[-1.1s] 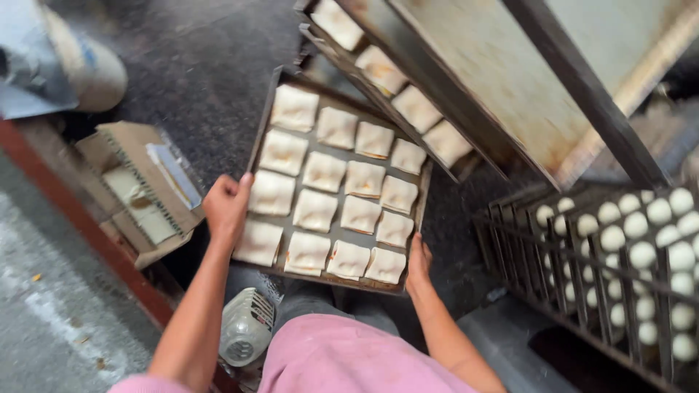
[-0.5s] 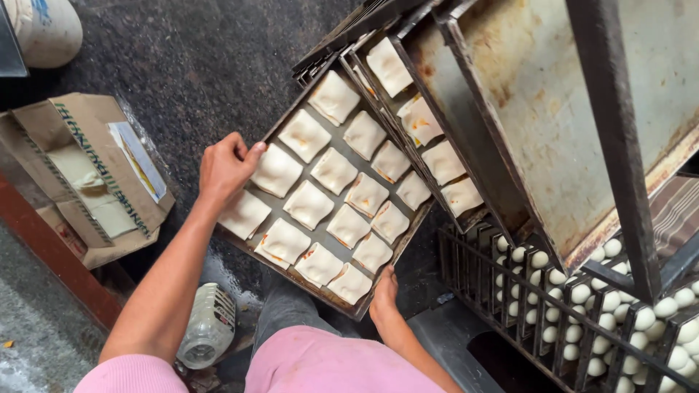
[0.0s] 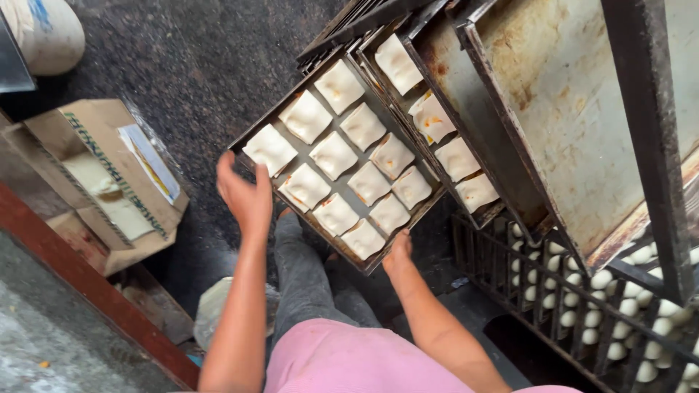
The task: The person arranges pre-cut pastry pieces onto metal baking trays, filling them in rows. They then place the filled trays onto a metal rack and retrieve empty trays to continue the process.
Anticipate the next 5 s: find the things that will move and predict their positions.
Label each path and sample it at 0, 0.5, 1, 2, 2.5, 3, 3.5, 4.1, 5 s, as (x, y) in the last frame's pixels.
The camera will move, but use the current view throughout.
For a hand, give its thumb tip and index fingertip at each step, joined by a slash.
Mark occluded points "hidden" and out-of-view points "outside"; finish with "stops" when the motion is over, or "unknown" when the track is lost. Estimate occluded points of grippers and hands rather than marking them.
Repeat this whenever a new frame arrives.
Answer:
metal baking tray filled with pastries: (347, 162) (364, 139) (396, 129) (392, 128) (392, 128) (392, 128) (392, 128) hidden hidden
empty metal baking tray: hidden hidden hidden (349, 138) (345, 325) outside outside outside outside
left hand: (263, 161)/(233, 153) (323, 165)/(322, 172) (398, 155)/(376, 124) (335, 150)/(330, 139) (327, 293)/(321, 283) outside outside outside outside
right hand: (405, 226)/(391, 221) (469, 214)/(472, 209) outside/(662, 139) (693, 153)/(643, 145) (656, 118)/(627, 131) (667, 111)/(643, 109) (439, 289)/(459, 276) unknown

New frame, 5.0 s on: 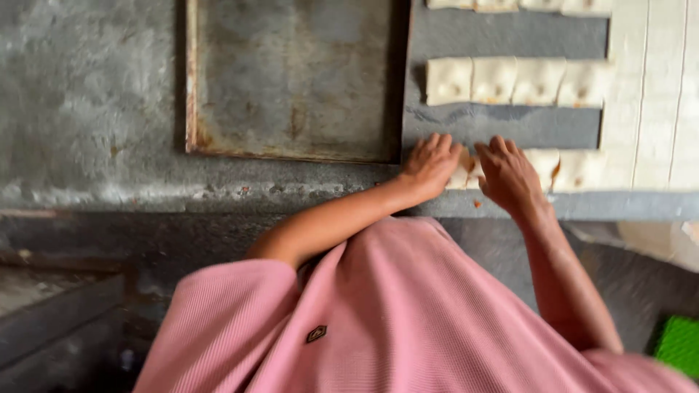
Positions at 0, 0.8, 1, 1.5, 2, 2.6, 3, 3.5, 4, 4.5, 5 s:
folded square pastry piece: (453, 170) (285, 139) (228, 135) (240, 131) (244, 128) (239, 133) (232, 135) (213, 132) stops
folded square pastry piece: (488, 169) (481, 159) (386, 124) (267, 134) (269, 138) (258, 138) stops
folded square pastry piece: (449, 81) (449, 81) (449, 81) (449, 81) (449, 81) (449, 81) (449, 81) (449, 81) (454, 87) (454, 92) (315, 144)
folded square pastry piece: (494, 81) (494, 81) (494, 81) (494, 81) (494, 81) (494, 81) (494, 81) (494, 81) (485, 86) (479, 93) (358, 152)
left hand: (445, 176)/(455, 153) (290, 155)/(289, 128) (226, 149)/(235, 120) (233, 119)/(240, 106) (236, 123)/(239, 114) (224, 129)/(234, 112) (217, 133)/(226, 112) (279, 118)/(285, 86) (442, 95)/(452, 67) (450, 99)/(456, 69) (315, 152)/(328, 127)
right hand: (484, 180)/(478, 151) (466, 173)/(475, 151) (371, 139)/(377, 114) (264, 144)/(255, 120) (264, 149)/(262, 128) (258, 147)/(249, 127) (259, 149)/(249, 112) (395, 84)/(408, 69) (490, 92)/(477, 60) (485, 92)/(480, 76) (362, 162)/(350, 141)

